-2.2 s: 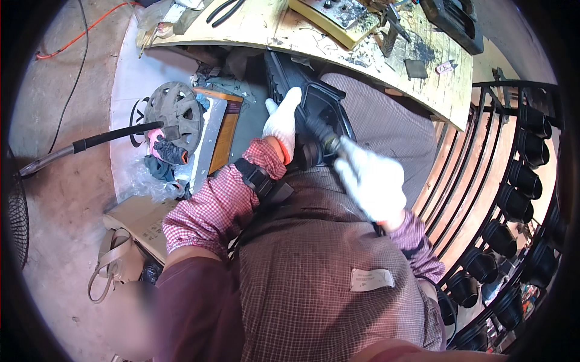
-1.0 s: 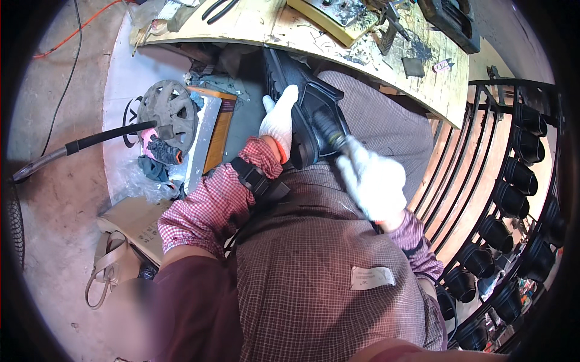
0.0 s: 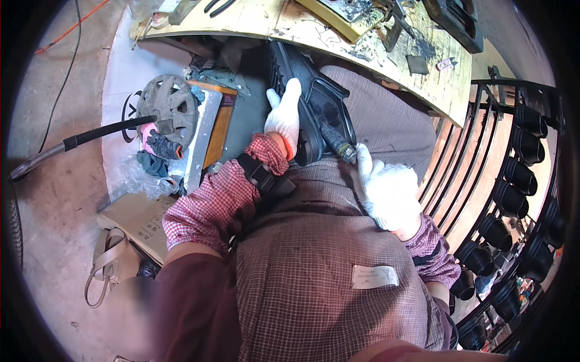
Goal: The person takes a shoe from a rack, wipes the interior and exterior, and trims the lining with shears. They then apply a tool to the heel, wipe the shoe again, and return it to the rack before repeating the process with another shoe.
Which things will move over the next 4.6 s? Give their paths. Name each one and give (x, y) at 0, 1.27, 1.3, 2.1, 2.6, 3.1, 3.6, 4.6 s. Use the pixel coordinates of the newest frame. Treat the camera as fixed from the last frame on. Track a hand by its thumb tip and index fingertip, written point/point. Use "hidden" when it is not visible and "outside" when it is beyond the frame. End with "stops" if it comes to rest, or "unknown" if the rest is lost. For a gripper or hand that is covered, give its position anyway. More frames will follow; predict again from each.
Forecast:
black leather ankle boot: (310, 101) (311, 103) (311, 104) (261, 3) (250, 33) (275, 75) (279, 71) (272, 59)
hand tool with black wrapped end: (340, 145) (338, 139) (343, 152) (431, 42) (431, 42) (431, 42) (431, 42) (471, 42)
left hand: (294, 79)/(274, 90) (292, 81)/(273, 91) (289, 82)/(273, 91) (212, 4)/outside (189, 35)/(242, 11) (236, 63)/(281, 52) (217, 66)/(274, 45) (215, 58)/(264, 36)
right hand: (355, 164)/(360, 136) (354, 150)/(366, 130) (355, 156)/(369, 135) (432, 166)/(450, 147) (423, 123)/(442, 101) (356, 91)/(339, 67) (359, 106)/(364, 71) (476, 80)/(469, 63)

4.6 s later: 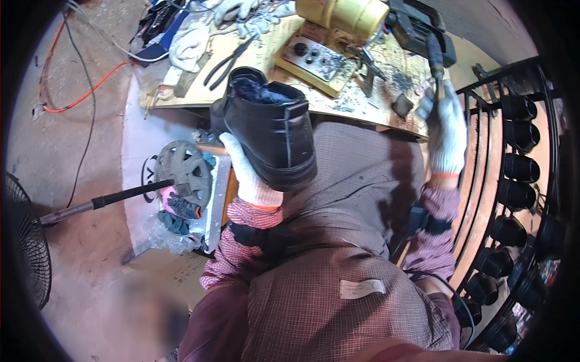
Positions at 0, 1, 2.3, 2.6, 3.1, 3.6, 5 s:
black leather ankle boot: (267, 129) (277, 130) (257, 125) (263, 129) (273, 129) (244, 131) (452, 213)
hand tool with black wrapped end: (436, 63) (344, 176) (370, 136) (356, 150) (332, 179) (398, 107) (402, 92)
left hand: (220, 133)/(258, 108) (229, 137)/(264, 109) (209, 135)/(242, 103) (216, 138)/(247, 109) (228, 133)/(257, 103) (228, 128)/(255, 111) (421, 212)/(441, 200)
right hand: (449, 99)/(442, 82) (347, 198)/(363, 192) (365, 174)/(367, 162) (364, 177)/(373, 160) (346, 203)/(356, 181) (404, 133)/(413, 125) (409, 292)/(428, 285)

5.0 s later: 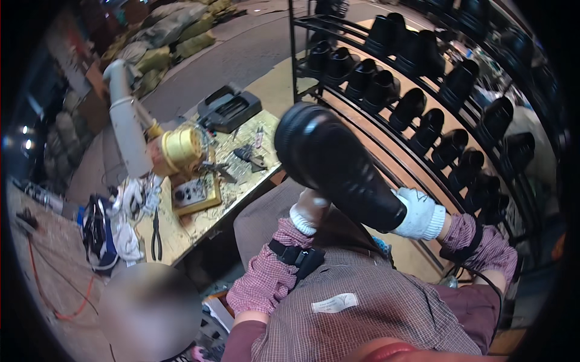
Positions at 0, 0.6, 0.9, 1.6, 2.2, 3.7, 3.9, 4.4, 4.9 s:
black leather ankle boot: (337, 167) (360, 167) (522, 226) hidden hidden hidden hidden hidden hidden
black leather ankle boot: hidden hidden hidden outside outside (163, 212) (165, 208) (163, 218) (138, 204)
left hand: (330, 193)/(330, 172) (309, 171)/(333, 159) (305, 166)/(330, 151) (269, 178)/(287, 169) (233, 200)/(242, 195) (137, 230)/(150, 216) (140, 221)/(154, 212) (141, 229)/(152, 222) (124, 196)/(119, 220)
right hand: (382, 229)/(385, 209) (413, 250)/(419, 230) (532, 205)/(534, 207) (453, 78)/(450, 40) outside (311, 196)/(293, 177) (304, 203)/(285, 185) (307, 202)/(290, 186) (307, 201)/(293, 186)

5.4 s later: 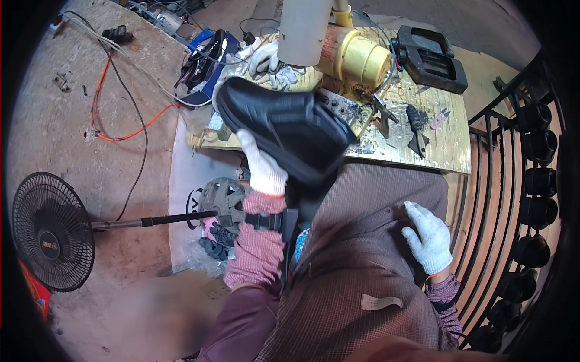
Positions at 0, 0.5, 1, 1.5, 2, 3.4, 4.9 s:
black leather ankle boot: (285, 129) (298, 118) (297, 134) (338, 172) hidden hidden hidden
black leather ankle boot: hidden hidden hidden hidden hidden (355, 195) (292, 108)
left hand: (237, 129)/(260, 108) (278, 113)/(299, 101) (253, 141)/(284, 120) (286, 185)/(325, 161) (456, 188)/(455, 107) (290, 170)/(334, 159) (282, 106)/(305, 89)
right hand: (406, 229)/(409, 204) (412, 233)/(417, 207) (406, 228)/(408, 202) (401, 249)/(403, 225) unknown

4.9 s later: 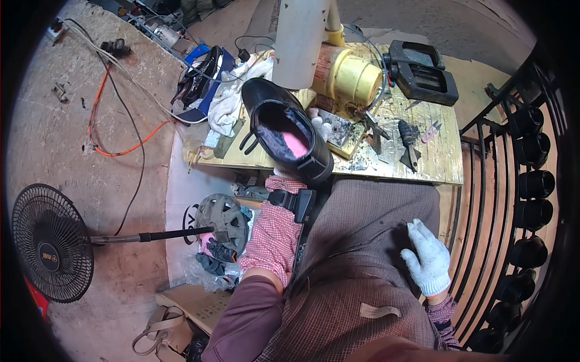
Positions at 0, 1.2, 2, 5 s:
black leather ankle boot: (286, 131) (268, 117) (270, 158) hidden
left hand: (277, 125)/(299, 108) (255, 111)/(237, 118) (266, 141)/(260, 137) (417, 223)/(428, 191)
right hand: (404, 251)/(412, 226) (402, 251)/(407, 227) (312, 192)/(276, 175) unknown

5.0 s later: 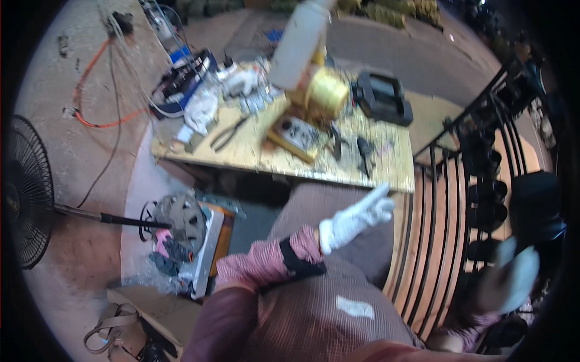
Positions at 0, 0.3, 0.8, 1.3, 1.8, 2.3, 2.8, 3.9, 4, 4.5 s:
black leather ankle boot: (536, 210) (310, 189) (269, 133) (268, 120) (253, 140) (251, 97) (257, 121) (249, 147) (250, 146) (267, 186)
left hand: (376, 208)/(383, 188) (266, 180)/(306, 174) (231, 129)/(251, 124) (237, 113)/(254, 112) (221, 137)/(239, 130) (245, 80)/(213, 93) (255, 124)/(238, 132) (235, 137)/(241, 128) (233, 137)/(241, 128) (228, 176)/(260, 167)
right hand: (515, 259)/(527, 250) (353, 251)/(355, 217) (368, 239)/(377, 214) (362, 233)/(368, 209) (360, 238)/(366, 216) (361, 234)/(365, 212) (294, 168)/(273, 146) (375, 209)/(379, 187) (379, 198)/(384, 179) (379, 148)/(398, 135)

